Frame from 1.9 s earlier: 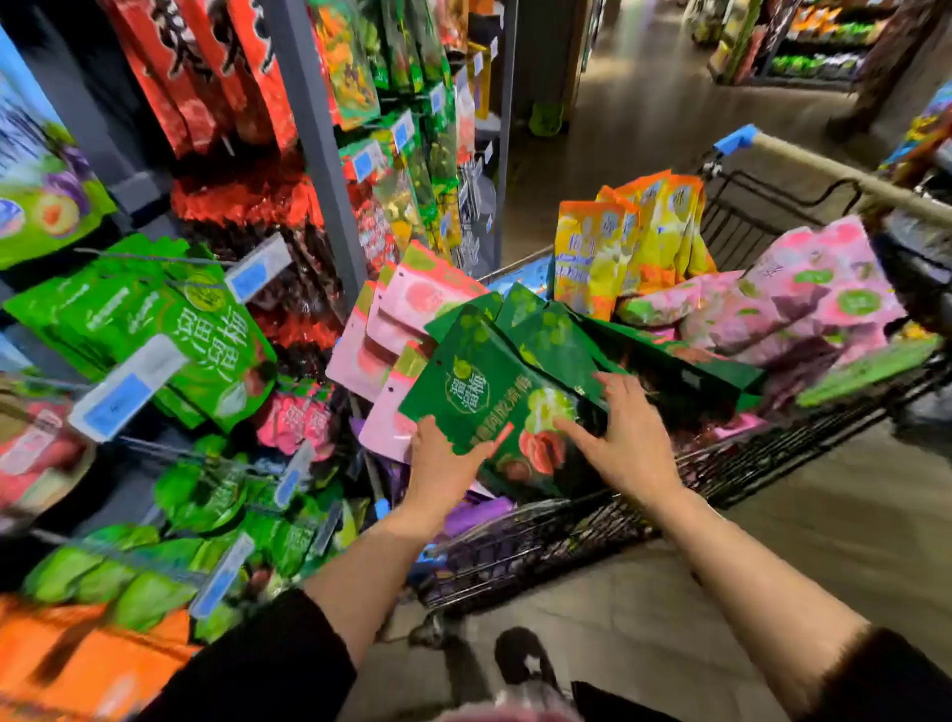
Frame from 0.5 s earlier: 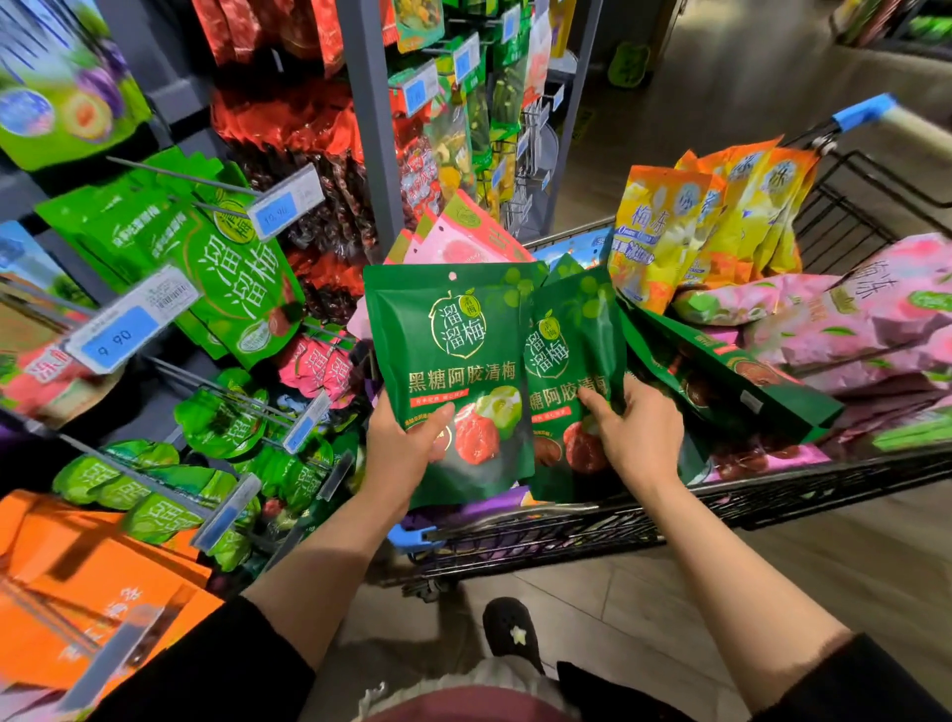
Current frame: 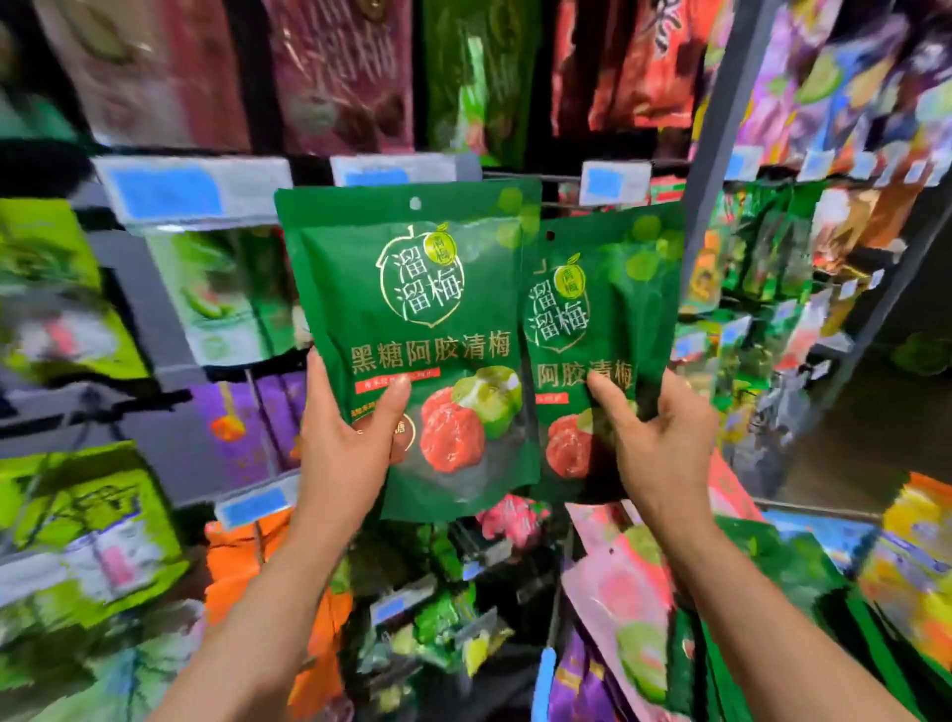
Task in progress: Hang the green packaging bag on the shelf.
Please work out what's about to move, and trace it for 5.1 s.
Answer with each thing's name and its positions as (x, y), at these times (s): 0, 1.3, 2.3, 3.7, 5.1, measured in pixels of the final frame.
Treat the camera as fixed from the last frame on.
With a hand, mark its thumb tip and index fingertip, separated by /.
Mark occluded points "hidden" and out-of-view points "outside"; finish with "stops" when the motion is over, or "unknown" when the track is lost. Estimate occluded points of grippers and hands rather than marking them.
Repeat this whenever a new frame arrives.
green plum snack bag: (598, 350) outside outside hidden hidden
right hand: (594, 375)/(605, 396) outside outside unknown

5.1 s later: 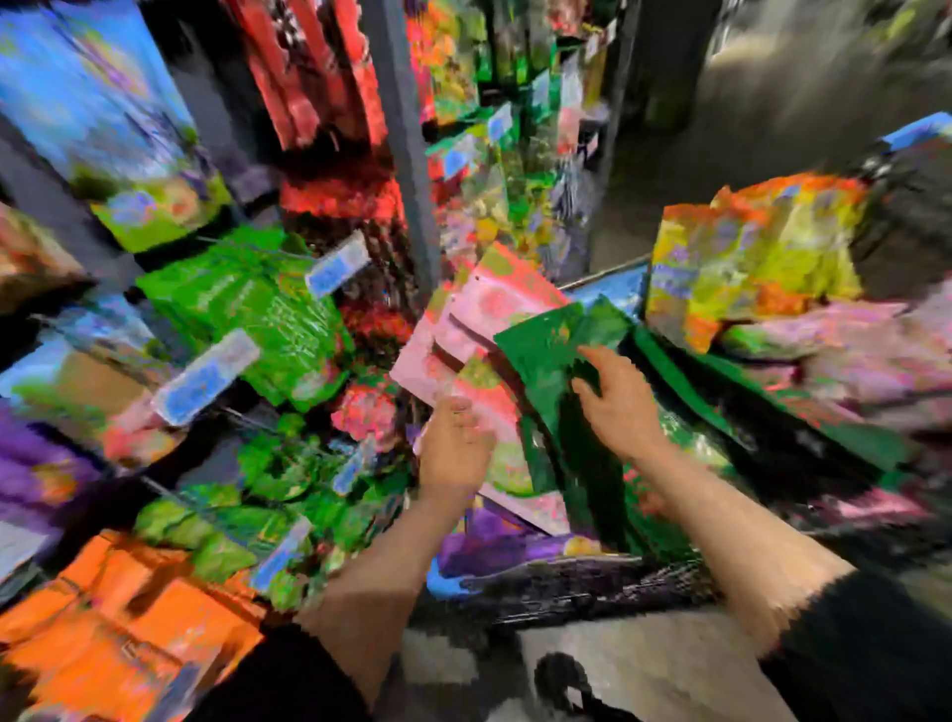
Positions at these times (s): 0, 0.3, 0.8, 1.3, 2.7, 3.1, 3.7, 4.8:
green plum snack bag: (580, 409) (580, 409) (617, 419) (602, 376) hidden hidden hidden hidden
green plum snack bag: hidden hidden (683, 386) (669, 306) outside hidden hidden hidden
left hand: (489, 432)/(475, 402) (582, 456)/(568, 439) (619, 467)/(578, 465) (571, 393)/(534, 387) unknown
right hand: (577, 388)/(581, 352) (655, 422)/(665, 392) (720, 445)/(729, 406) (732, 356)/(726, 361) outside unknown

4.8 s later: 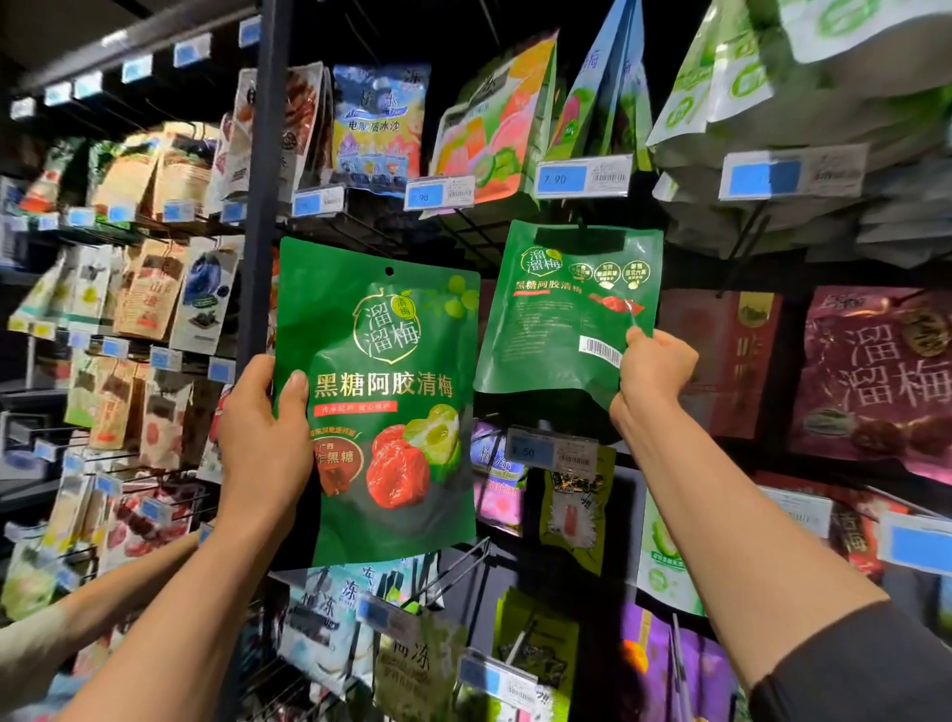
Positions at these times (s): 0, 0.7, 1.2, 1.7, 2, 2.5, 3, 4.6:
green plum snack bag: (384, 402) (538, 350) (568, 321) (580, 326) (582, 331) (570, 332) hidden hidden
green plum snack bag: (570, 313) (646, 254) hidden hidden hidden hidden hidden hidden
left hand: (294, 369)/(305, 387) (459, 320)/(471, 325) (511, 267)/(496, 224) (561, 262)/(556, 204) (568, 270)/(556, 211) (664, 344)/(651, 293) outside unknown
right hand: (629, 334)/(634, 343) (587, 281)/(583, 273) (617, 257)/(616, 258) (625, 258)/(625, 254) (631, 271)/(628, 276) (687, 305)/(703, 309) unknown

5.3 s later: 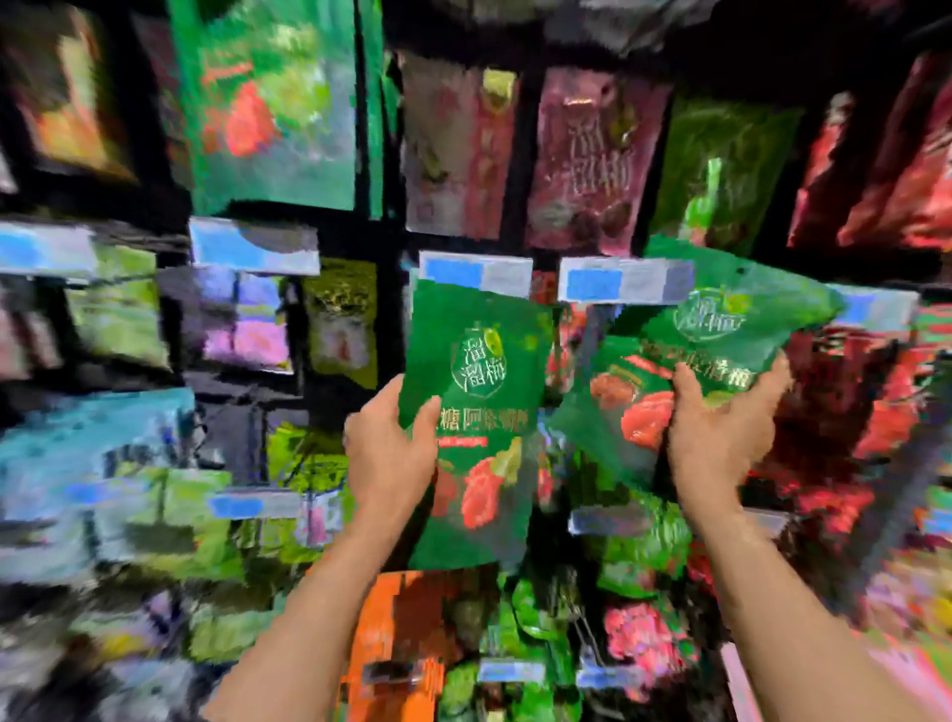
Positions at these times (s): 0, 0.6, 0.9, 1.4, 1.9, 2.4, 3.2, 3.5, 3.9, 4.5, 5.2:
green plum snack bag: (473, 424) (528, 421) (427, 351) (160, 162) (103, 115) (99, 128) (100, 133) (102, 142) (94, 131) (87, 120) (150, 146)
green plum snack bag: (687, 365) (723, 415) (632, 270) (331, 13) outside outside outside outside outside outside (313, 42)
left hand: (436, 397)/(425, 382) (465, 378)/(459, 356) (355, 312)/(346, 286) (59, 120)/(43, 71) (2, 61)/outside outside outside outside outside outside (74, 99)/(65, 61)
right hand: (684, 371)/(774, 354) (682, 437)/(812, 405) (600, 288)/(735, 210) (325, 42)/outside outside outside outside/(298, 23) outside/(294, 27) outside/(289, 27) outside/(285, 11) (321, 7)/(381, 32)

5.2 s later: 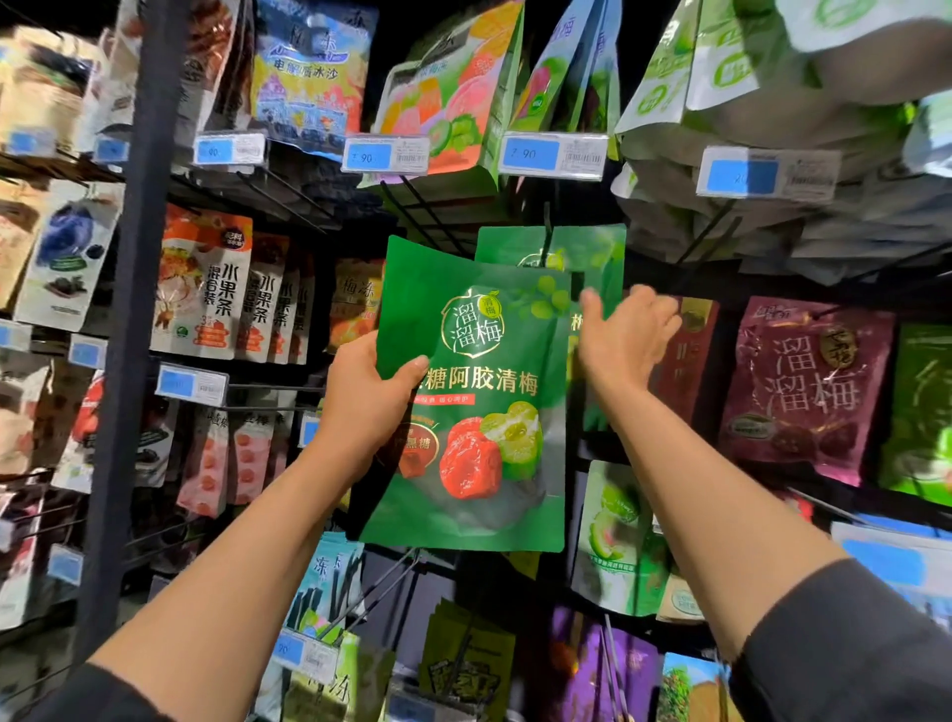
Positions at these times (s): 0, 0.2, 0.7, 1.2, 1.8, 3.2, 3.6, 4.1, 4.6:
green plum snack bag: (472, 397) (511, 359) (538, 315) (545, 328) (535, 308) (543, 338) hidden hidden hidden
left hand: (422, 357)/(429, 338) (456, 326)/(461, 304) (515, 233)/(498, 148) (531, 235)/(525, 155) (523, 213)/(524, 153) (911, 546)/(911, 494) unknown
right hand: (589, 286)/(627, 297) (548, 267)/(547, 286) (558, 259)/(563, 245) (563, 270)/(568, 265) (557, 252)/(568, 249) (904, 484)/(915, 514) unknown

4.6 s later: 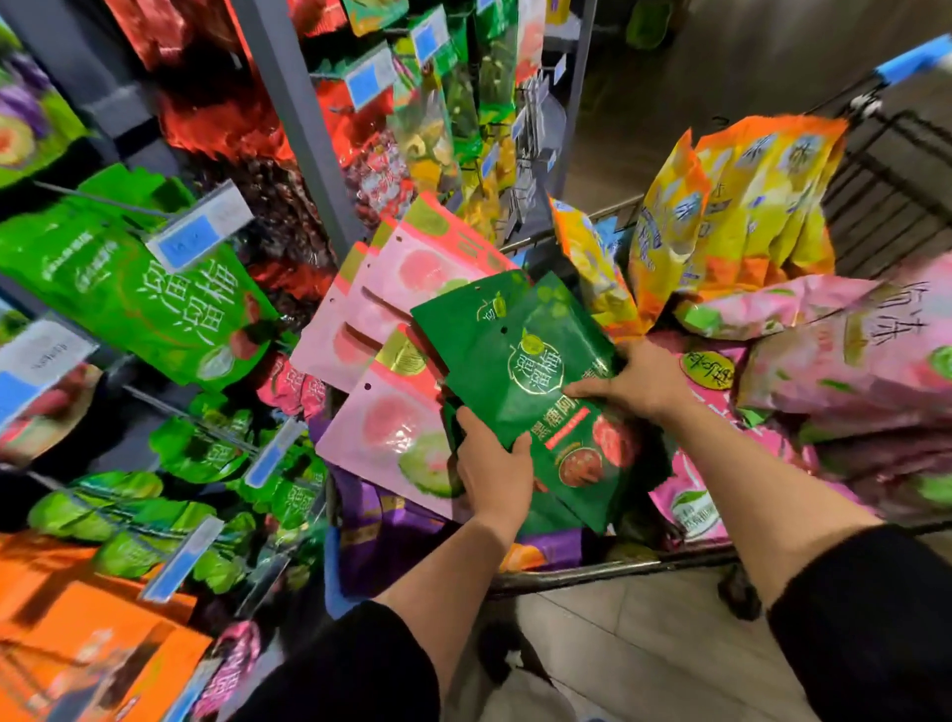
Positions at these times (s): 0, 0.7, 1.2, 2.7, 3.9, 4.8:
green plum snack bag: (528, 499) (523, 392) outside hidden hidden hidden
green plum snack bag: (553, 399) (643, 357) (124, 12) hidden hidden hidden
left hand: (522, 432)/(473, 409) (511, 372)/(470, 347) outside unknown
right hand: (563, 391)/(597, 376) (669, 320)/(680, 301) outside unknown

